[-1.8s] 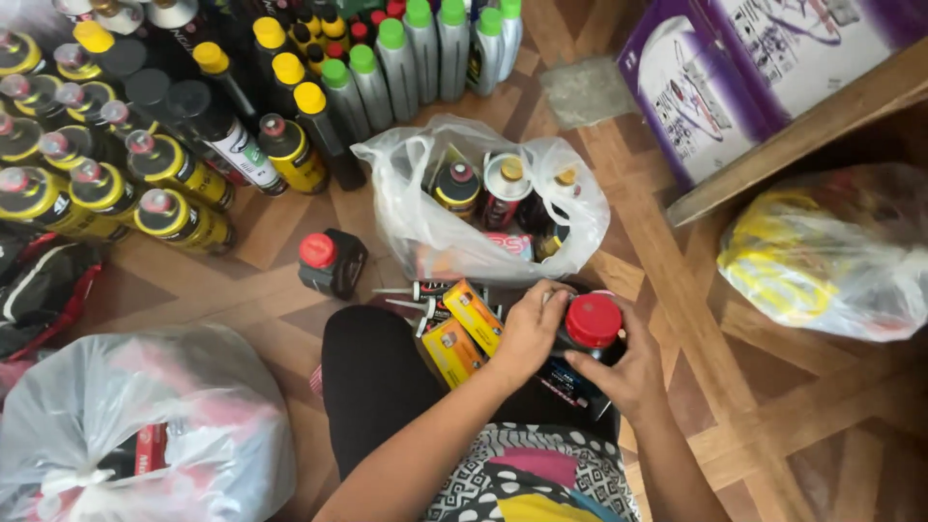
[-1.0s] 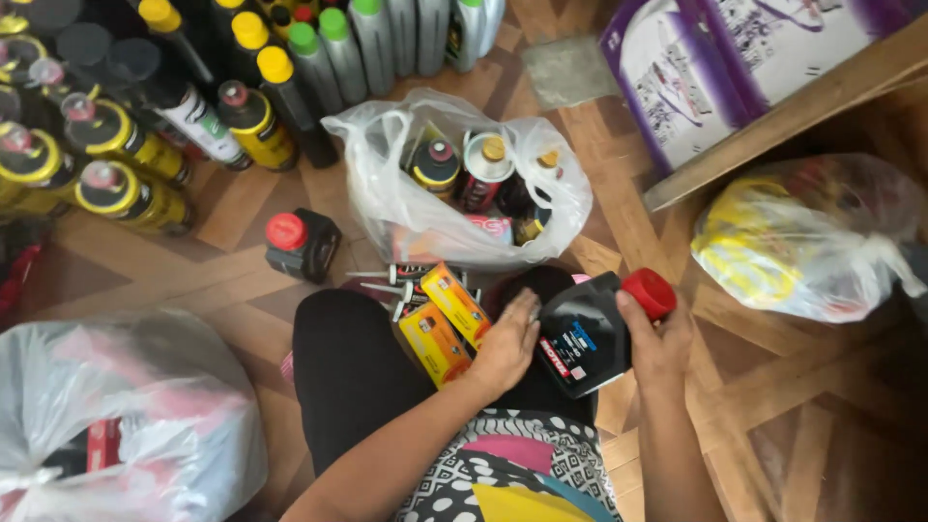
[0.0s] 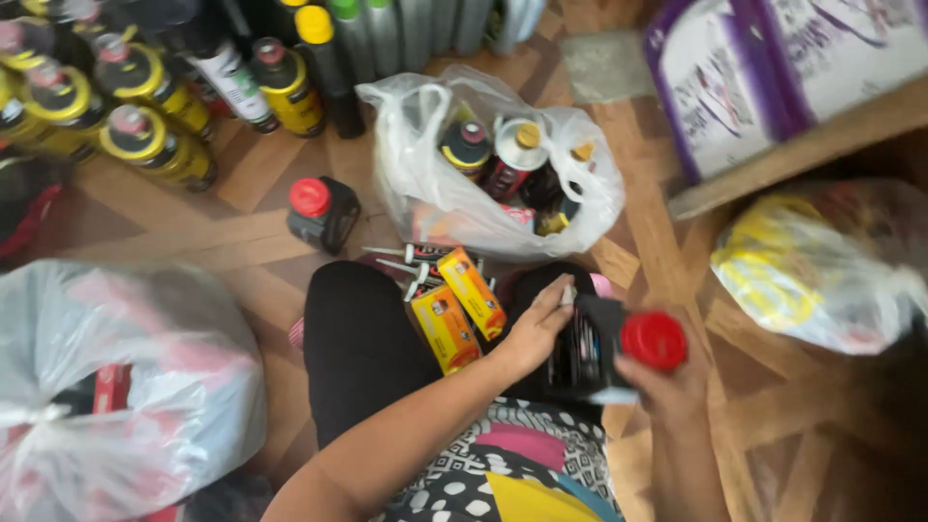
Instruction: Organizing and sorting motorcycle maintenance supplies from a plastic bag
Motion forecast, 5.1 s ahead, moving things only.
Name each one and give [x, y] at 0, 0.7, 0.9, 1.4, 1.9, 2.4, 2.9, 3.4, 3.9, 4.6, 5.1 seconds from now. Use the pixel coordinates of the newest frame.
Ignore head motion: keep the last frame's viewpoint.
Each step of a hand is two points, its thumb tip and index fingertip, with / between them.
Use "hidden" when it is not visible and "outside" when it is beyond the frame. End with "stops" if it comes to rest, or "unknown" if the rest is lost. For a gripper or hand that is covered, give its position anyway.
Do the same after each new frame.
black oil bottle with red cap: [606, 351] [584, 365] [521, 361] [418, 301] [251, 249] [275, 234] [275, 243] stops
small white wiping rag: [567, 296] [558, 330] hidden hidden hidden hidden [272, 271] [362, 237] [365, 241] [503, 286] hidden
black tube with white nozzle: hidden hidden hidden hidden hidden hidden hidden hidden [470, 170] [529, 284] [505, 296]
open white plastic bag: [493, 171] [493, 171] [493, 171] [493, 171] [502, 140] [503, 155] stops
left hand: [570, 311]/[577, 286] [544, 394]/[559, 320] [502, 397]/[504, 323] [416, 332]/[380, 297] [267, 254]/[215, 262] [303, 245]/[261, 241] [286, 276]/[274, 253] [365, 248]/[367, 227] [372, 253]/[369, 231] [526, 309]/[526, 254] [525, 324]/[514, 272]
right hand: [610, 359]/[646, 312] [597, 410]/[575, 339] [534, 401]/[505, 332] [472, 332]/[464, 283] [522, 170]/[521, 159] [439, 206]/[435, 189] [421, 153]/[416, 132] [413, 162]/[409, 145] [466, 160]/[470, 156] [564, 280]/[562, 268] [527, 306]/[530, 287]

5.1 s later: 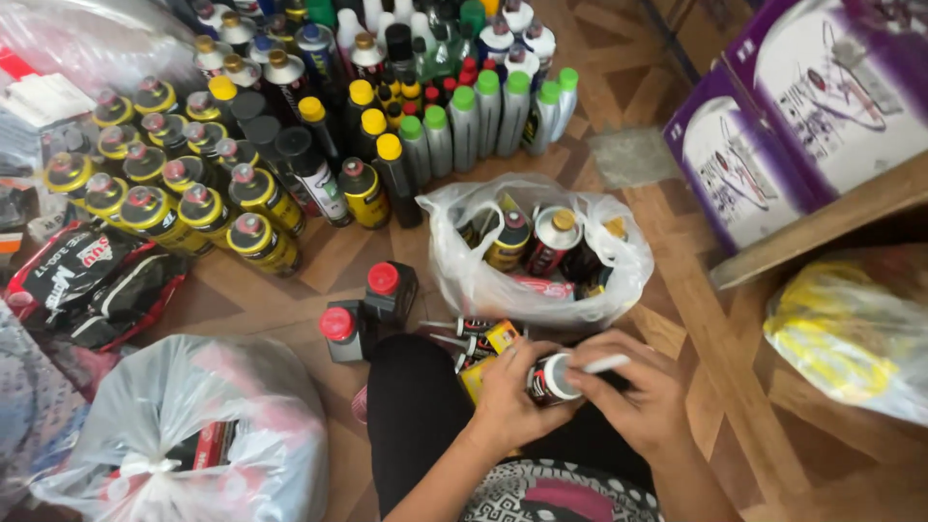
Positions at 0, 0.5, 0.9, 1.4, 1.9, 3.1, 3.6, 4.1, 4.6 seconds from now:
small white wiping rag: hidden hidden hidden [444, 355] [434, 345] [429, 341] [423, 346] [591, 339] [603, 367]
black tube with white nozzle: [551, 378] [582, 417] [519, 405] [495, 385] [479, 375] [466, 354] stops
yellow and black sealant bottle: [508, 239] [508, 239] [508, 239] [508, 239] [508, 239] [531, 250] [544, 268] [622, 395] [614, 385]
left hand: [571, 404]/[558, 357] [572, 476]/[571, 449] [544, 405]/[539, 396] [473, 337]/[482, 337] [450, 334]/[456, 338] [438, 336]/[432, 323] [430, 348]/[434, 337] [597, 348]/[602, 329] [620, 390]/[602, 333]
right hand: [572, 387]/[573, 370] [613, 381]/[605, 355] [533, 396]/[519, 344] [500, 414]/[492, 384] [507, 386]/[509, 367] [503, 281]/[510, 235] [544, 293]/[578, 239] [613, 421]/[634, 352] [607, 400]/[622, 343]

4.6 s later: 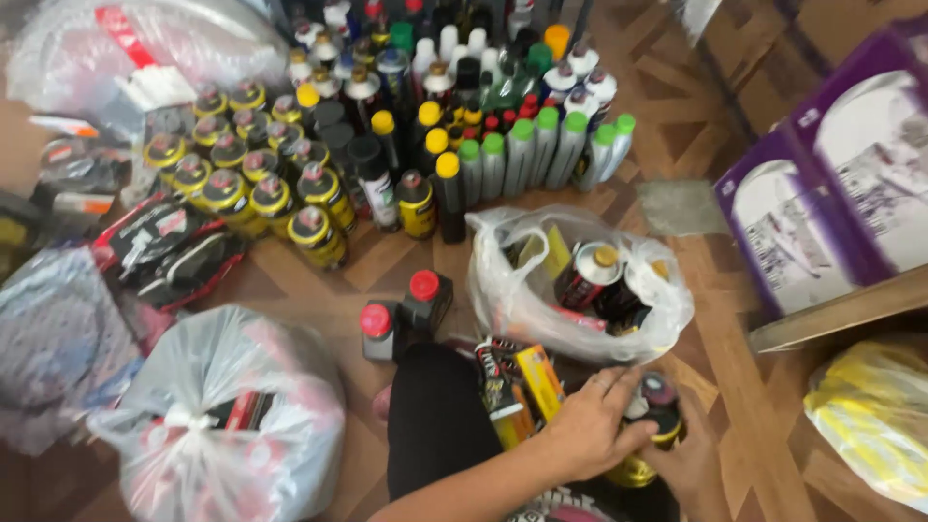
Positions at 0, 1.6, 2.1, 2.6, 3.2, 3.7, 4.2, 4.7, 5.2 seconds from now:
yellow and black sealant bottle: [645, 431] hidden hidden [661, 409] [622, 401] [567, 416] [560, 412] [533, 361] [453, 216]
left hand: [650, 429]/[638, 370] [660, 387]/[653, 384] unknown

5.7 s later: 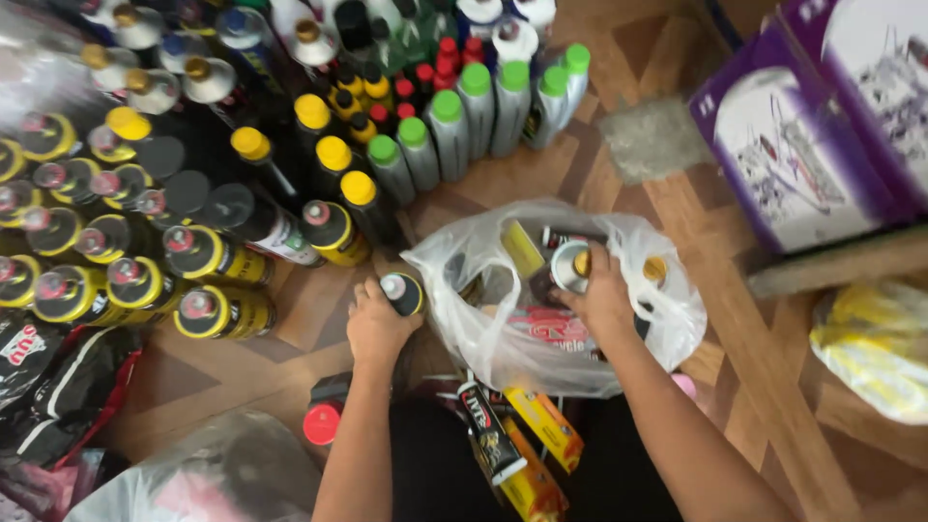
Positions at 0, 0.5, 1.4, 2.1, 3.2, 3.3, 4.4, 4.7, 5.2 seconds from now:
small white wiping rag: hidden [451, 367] outside outside hidden hidden hidden hidden hidden
red and black metal can with gold cap: [573, 270] [604, 311] outside outside outside outside [535, 495] [435, 407] [415, 382]
left hand: [415, 324]/[371, 284] [453, 386]/[454, 347] outside outside outside outside outside/[521, 464] [472, 424]/[408, 381] [445, 401]/[394, 362]
right hand: [556, 298]/[589, 245] [591, 345]/[619, 293] outside outside outside/[749, 506] outside/[748, 502] outside/[557, 468] outside/[572, 466] [598, 472]/[594, 454]

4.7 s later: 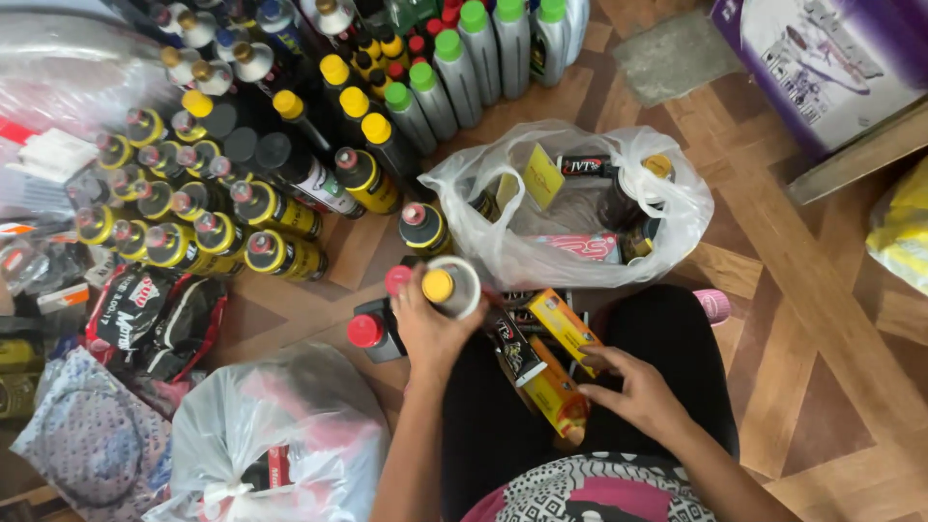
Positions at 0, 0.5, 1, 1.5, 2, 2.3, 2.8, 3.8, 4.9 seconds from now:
small white wiping rag: hidden hidden [450, 335] [508, 351] [504, 337] [528, 353] [690, 402] [690, 392] [641, 357]
red and black metal can with gold cap: [451, 290] [440, 284] [434, 272] stops
tall black metal can with gold cap: [635, 190] [635, 190] [637, 175] [633, 184] [615, 230] [667, 320] [757, 418] [657, 439] [691, 395]
open white plastic bag: [568, 204] [568, 204] [568, 204] [568, 204] [571, 218] [596, 239] [573, 194] stops
left hand: [483, 302]/[424, 265] [467, 299]/[418, 264] [458, 351]/[448, 315] [511, 355]/[514, 336] [509, 347]/[508, 325] [538, 360]/[545, 334] [678, 421]/[699, 395] [701, 417]/[703, 398] [647, 372]/[662, 341]
right hand: [585, 392]/[584, 347] [596, 332]/[592, 317] [635, 190]/[672, 152] [619, 196]/[664, 173] [627, 263]/[667, 200] [701, 360]/[746, 274] [737, 452]/[771, 364] [661, 492]/[707, 334] [680, 422]/[719, 306]

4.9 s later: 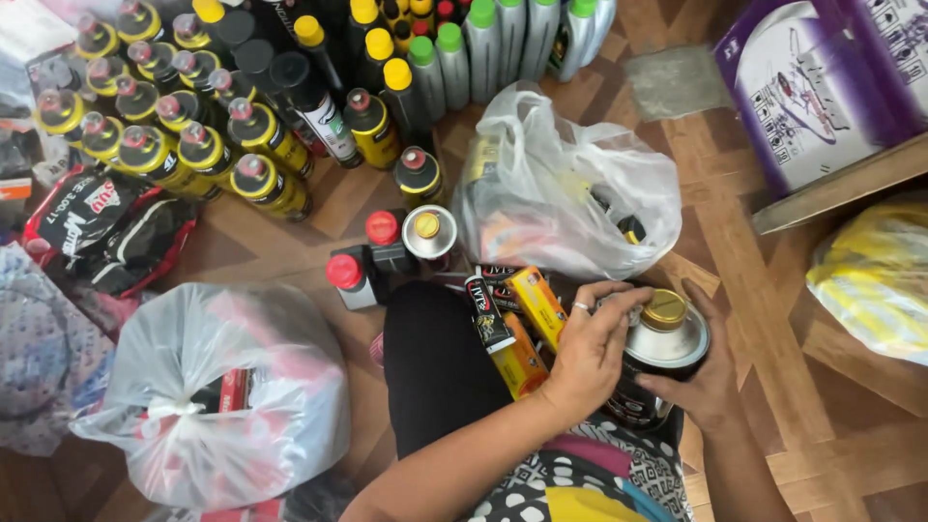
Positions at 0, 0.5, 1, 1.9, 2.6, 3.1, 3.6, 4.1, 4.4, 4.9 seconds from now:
yellow and black sealant bottle: [419, 175] [419, 175] [419, 175] [419, 175] [419, 175] [419, 175] [409, 163] [418, 188] [425, 191] [430, 195]
tall black metal can with gold cap: [657, 355] [600, 349] [439, 399] [282, 210] [341, 204] [340, 213] [339, 205] stops
open white plastic bag: [566, 191] [566, 191] [566, 191] [566, 191] [566, 191] [566, 191] [566, 191] [566, 191] [555, 171] [570, 180]
left hand: [629, 322]/[647, 294] [599, 409]/[604, 274] [455, 465]/[412, 351] [298, 218]/[211, 208] [361, 206]/[315, 181] [364, 206]/[313, 201] [401, 164]/[379, 136] [424, 203]/[401, 159] [434, 202]/[401, 169] [437, 195]/[403, 163]
right hand: [640, 385]/[688, 289] [594, 411]/[601, 316] [463, 451]/[430, 349] [481, 355]/[471, 327] [512, 255]/[508, 241] [519, 263]/[517, 246] [538, 293]/[532, 277] [582, 237]/[583, 221] [581, 220]/[579, 215] [519, 176]/[517, 164]

